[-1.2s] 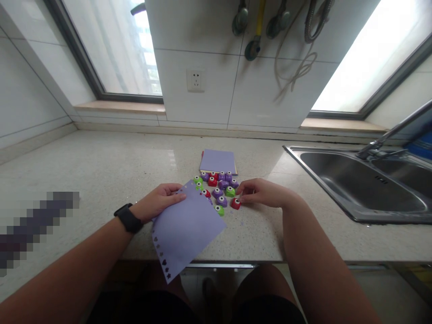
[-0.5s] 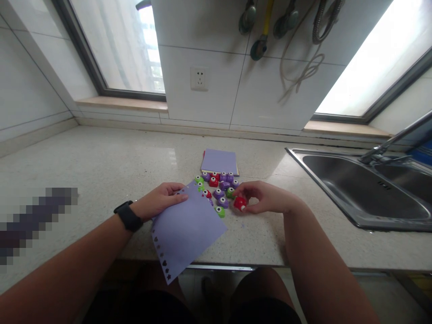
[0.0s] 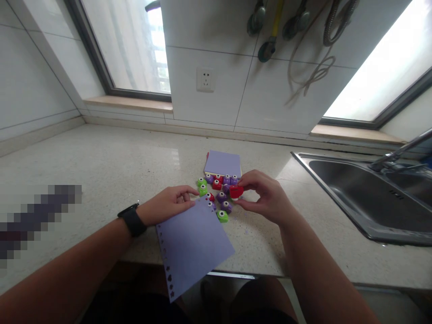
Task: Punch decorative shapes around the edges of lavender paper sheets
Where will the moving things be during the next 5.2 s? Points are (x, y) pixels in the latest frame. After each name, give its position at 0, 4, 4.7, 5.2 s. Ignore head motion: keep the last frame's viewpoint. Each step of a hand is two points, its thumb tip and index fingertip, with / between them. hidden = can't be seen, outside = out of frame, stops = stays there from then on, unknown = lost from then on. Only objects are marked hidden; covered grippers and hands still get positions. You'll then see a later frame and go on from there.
lavender paper sheet with punched edges: (193, 245) (204, 231) (186, 262) (181, 279)
red craft punch: (236, 192) (228, 221) (241, 188) (236, 186)
left hand: (196, 202)/(199, 197) (215, 230)/(221, 224) (195, 210)/(195, 210) (192, 256)/(187, 228)

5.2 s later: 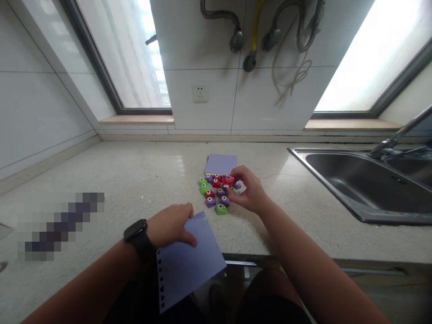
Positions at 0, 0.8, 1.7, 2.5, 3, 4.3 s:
lavender paper sheet with punched edges: (188, 261) (186, 185) (216, 186) stops
red craft punch: (229, 180) (245, 155) (235, 163) (234, 164) (233, 164) (233, 175)
left hand: (197, 242)/(191, 221) (180, 165)/(174, 164) (208, 167)/(212, 167) (205, 167)/(210, 167) (203, 167)/(210, 167) (208, 172)/(216, 172)
right hand: (230, 190)/(232, 180) (245, 160)/(251, 153) (235, 171)/(239, 161) (234, 173)/(235, 161) (234, 174)/(236, 160) (231, 186)/(226, 172)

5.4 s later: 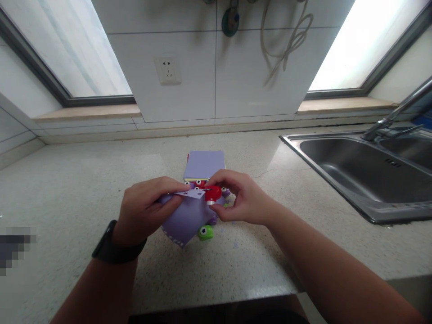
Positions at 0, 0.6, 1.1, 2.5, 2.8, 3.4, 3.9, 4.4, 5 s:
lavender paper sheet with punched edges: (188, 217) (189, 218) (189, 221) (190, 218) (190, 217) (189, 216) (189, 216) (185, 209) (197, 171)
red craft punch: (213, 194) (214, 197) (219, 203) (214, 194) (214, 192) (214, 193) (215, 194) (216, 194) (233, 164)
left hand: (180, 191)/(190, 192) (187, 197)/(195, 197) (189, 207)/(195, 203) (189, 200)/(195, 197) (190, 200)/(196, 197) (189, 200)/(196, 196) (188, 203)/(195, 200) (188, 201)/(182, 181) (189, 177)/(187, 166)
right hand: (212, 209)/(206, 190) (214, 212)/(208, 194) (216, 219)/(212, 200) (210, 210)/(199, 192) (212, 208)/(201, 188) (207, 213)/(200, 188) (208, 213)/(203, 191) (210, 208)/(205, 189) (221, 173)/(223, 158)

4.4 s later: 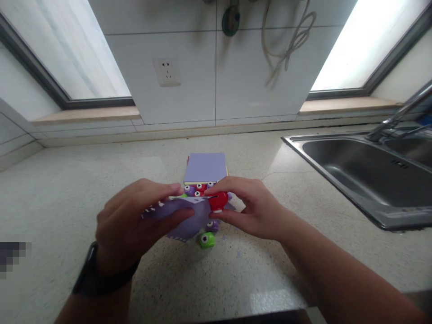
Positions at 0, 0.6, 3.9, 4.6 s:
lavender paper sheet with punched edges: (185, 218) (198, 175) (191, 187) (190, 187)
red craft punch: (218, 201) (235, 168) (230, 178) (227, 177)
left hand: (188, 209)/(182, 188) (190, 182)/(187, 170) (177, 184)/(174, 177) (178, 181)/(177, 177)
right hand: (212, 216)/(206, 196) (224, 178)/(225, 162) (218, 189)/(219, 176) (215, 186)/(218, 177)

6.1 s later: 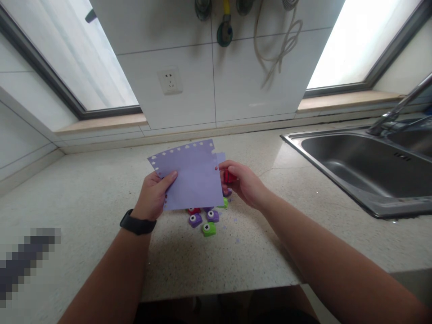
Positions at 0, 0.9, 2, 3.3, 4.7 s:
lavender paper sheet with punched edges: (191, 176) (193, 181) (195, 181) (210, 184) (206, 180)
red craft punch: (229, 176) (229, 177) (232, 175) (226, 192) (227, 189)
left hand: (179, 172)/(179, 170) (182, 175)/(182, 172) (185, 174)/(187, 172) (205, 185)/(208, 189) (196, 176)/(198, 187)
right hand: (226, 171)/(217, 170) (218, 174)/(220, 176) (221, 175)/(222, 177) (210, 191)/(211, 192) (215, 189)/(215, 191)

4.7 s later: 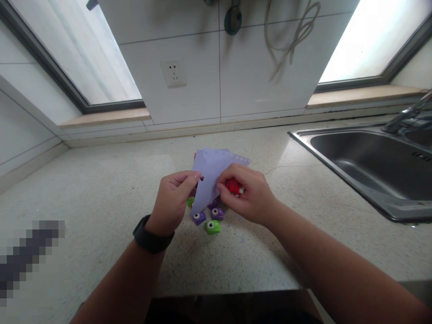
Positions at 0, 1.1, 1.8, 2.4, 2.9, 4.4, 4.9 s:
lavender paper sheet with punched edges: (211, 176) (187, 169) (189, 170) (196, 169) (196, 162) (183, 153) (187, 149)
red craft punch: (234, 186) (238, 199) (232, 215) stops
green craft punch: (227, 201) (227, 201) (227, 201) (227, 201) (227, 201) (226, 199) (227, 178)
left hand: (200, 172)/(203, 184) (166, 158)/(168, 163) (167, 158)/(170, 163) (169, 159)/(174, 164) (145, 154)/(173, 160) (183, 170)/(180, 160) (190, 173)/(185, 161)
right hand: (221, 186)/(221, 189) (244, 209)/(229, 201) (236, 231)/(232, 218) (219, 178)/(227, 174) (224, 171)/(225, 171) (230, 202)/(229, 198) (230, 183)/(230, 176)

